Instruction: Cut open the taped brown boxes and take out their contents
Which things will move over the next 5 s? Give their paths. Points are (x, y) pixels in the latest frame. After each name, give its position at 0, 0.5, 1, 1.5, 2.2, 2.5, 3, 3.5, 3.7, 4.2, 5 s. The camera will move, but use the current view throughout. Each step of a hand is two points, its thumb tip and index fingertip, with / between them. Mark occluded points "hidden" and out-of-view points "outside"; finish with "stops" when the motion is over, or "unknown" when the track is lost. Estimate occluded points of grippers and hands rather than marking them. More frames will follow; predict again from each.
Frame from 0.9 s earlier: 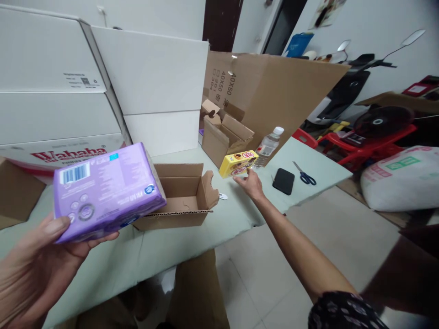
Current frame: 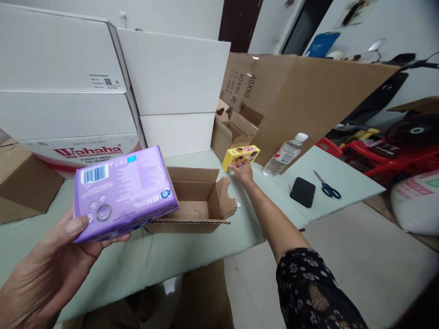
purple tissue pack: (125, 194) (130, 189) (113, 193) (106, 219) (114, 231) (144, 234) (157, 231) (162, 232) (180, 232) (243, 249) (274, 198)
yellow snack box: (241, 157) (234, 150) (227, 154) stops
open empty brown box: (193, 201) (193, 201) (193, 201) (192, 200) (274, 178) (262, 170) (254, 162) (251, 156) (251, 156) (248, 153) (248, 153)
left hand: (95, 211)/(101, 182) (99, 208)/(105, 180) (79, 214)/(90, 182) (70, 241)/(84, 205) (83, 249)/(99, 213) (117, 247)/(126, 219) (131, 241)/(138, 215) (139, 243)/(145, 217) (157, 240)/(160, 217) (228, 257)/(206, 226) (203, 265)/(198, 250)
right hand: (229, 165)/(242, 159) (224, 159)/(237, 153) (228, 171)/(229, 168) (218, 225)/(208, 210) (291, 198)/(290, 205) (273, 186)/(275, 192) (261, 175)/(261, 180) (256, 168)/(256, 171) (256, 171)/(259, 161) (253, 240)/(240, 222) (285, 195)/(285, 197)

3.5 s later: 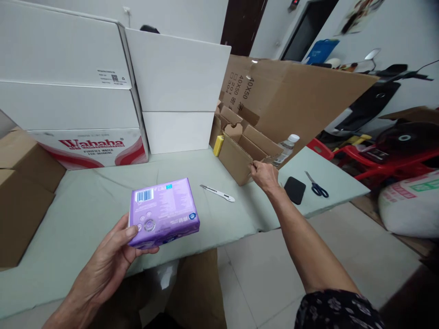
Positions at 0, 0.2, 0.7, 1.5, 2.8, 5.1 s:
purple tissue pack: (163, 214) (178, 215) (232, 233) (266, 194) (256, 183) (252, 173)
open empty brown box: (247, 154) (247, 154) (241, 146) stops
left hand: (142, 223)/(147, 204) (158, 222)/(160, 205) (220, 239)/(202, 216) (198, 247)/(194, 237) (181, 253)/(181, 244) unknown
right hand: (250, 165)/(250, 169) (250, 168)/(254, 158) (244, 226)/(233, 213) (276, 191)/(276, 193) (249, 191)/(258, 178) (183, 258)/(183, 245)

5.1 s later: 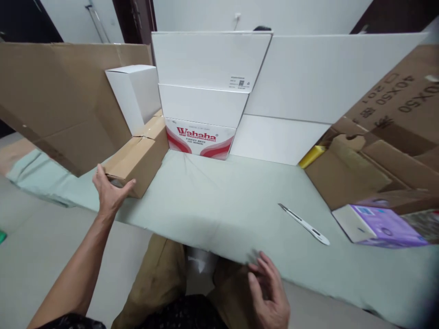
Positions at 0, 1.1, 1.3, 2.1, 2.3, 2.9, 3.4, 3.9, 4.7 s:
long taped brown box: hidden (179, 206) (199, 212) (231, 200) (232, 200) (233, 197) (237, 197) (241, 199) (231, 193)
taped brown box: (155, 133) (155, 133) (155, 133) (155, 133) (155, 133) (155, 133) (155, 133) (153, 138) (147, 139)
right hand: (252, 273)/(254, 260) (235, 240)/(240, 226) (230, 226)/(240, 207) (244, 225)/(262, 212) (243, 225)/(261, 212) (245, 226)/(250, 219) (245, 226)/(253, 221) (246, 226)/(256, 223) (244, 225)/(251, 219)

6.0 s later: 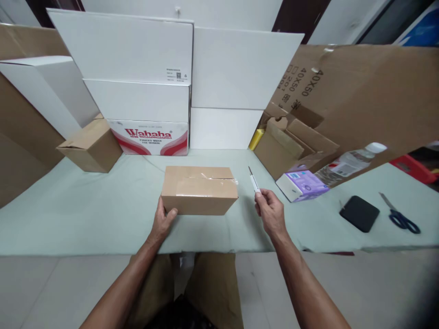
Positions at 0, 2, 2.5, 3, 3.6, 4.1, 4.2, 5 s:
long taped brown box: (200, 189) (214, 207) (211, 201) (204, 190) (201, 184) (201, 182) (200, 183) (198, 186)
white utility knife: (255, 184) (250, 187) (246, 187) (242, 186) (245, 171) (220, 167) (212, 168) (185, 171)
right hand: (255, 191)/(254, 194) (237, 209)/(243, 207) (238, 206)/(242, 206) (235, 200)/(239, 203) (238, 179)/(241, 180) (229, 172)/(223, 171) (221, 170)/(216, 172) (195, 170)/(199, 175)

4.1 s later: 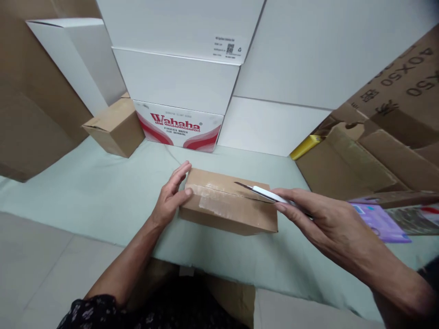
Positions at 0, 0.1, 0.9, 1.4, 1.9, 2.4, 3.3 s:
long taped brown box: (230, 201) (229, 202) (226, 205) (222, 206) (221, 206) (223, 205) (225, 205)
white utility knife: (264, 192) (252, 191) (214, 184) (216, 183) (206, 184) (210, 185) (224, 189)
left hand: (190, 187)/(191, 165) (193, 189)/(196, 164) (189, 201)/(196, 167) (192, 202)/(195, 167) (192, 198)/(195, 167) stops
right hand: (278, 203)/(265, 194) (266, 198)/(254, 193) (225, 185)/(228, 190) (231, 185)/(235, 192) (224, 186)/(219, 188) (228, 185)/(225, 187) (250, 193)/(240, 194)

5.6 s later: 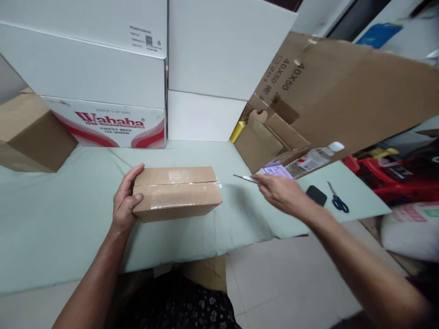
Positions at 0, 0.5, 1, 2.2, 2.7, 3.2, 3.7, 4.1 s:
white utility knife: (248, 178) (245, 187) hidden (249, 199) (249, 199) hidden hidden hidden
left hand: (142, 194)/(141, 167) (142, 197)/(138, 172) (141, 208)/(135, 190) (145, 213)/(145, 204) (148, 212)/(149, 201) (149, 215)/(151, 201) (149, 215)/(151, 201) (146, 214)/(151, 194)
right hand: (262, 183)/(252, 179) (251, 195)/(249, 191) (219, 196)/(222, 186) (215, 219)/(217, 208) (216, 214)/(213, 198) (197, 179)/(195, 167) (187, 173)/(187, 155) (191, 173)/(191, 155)

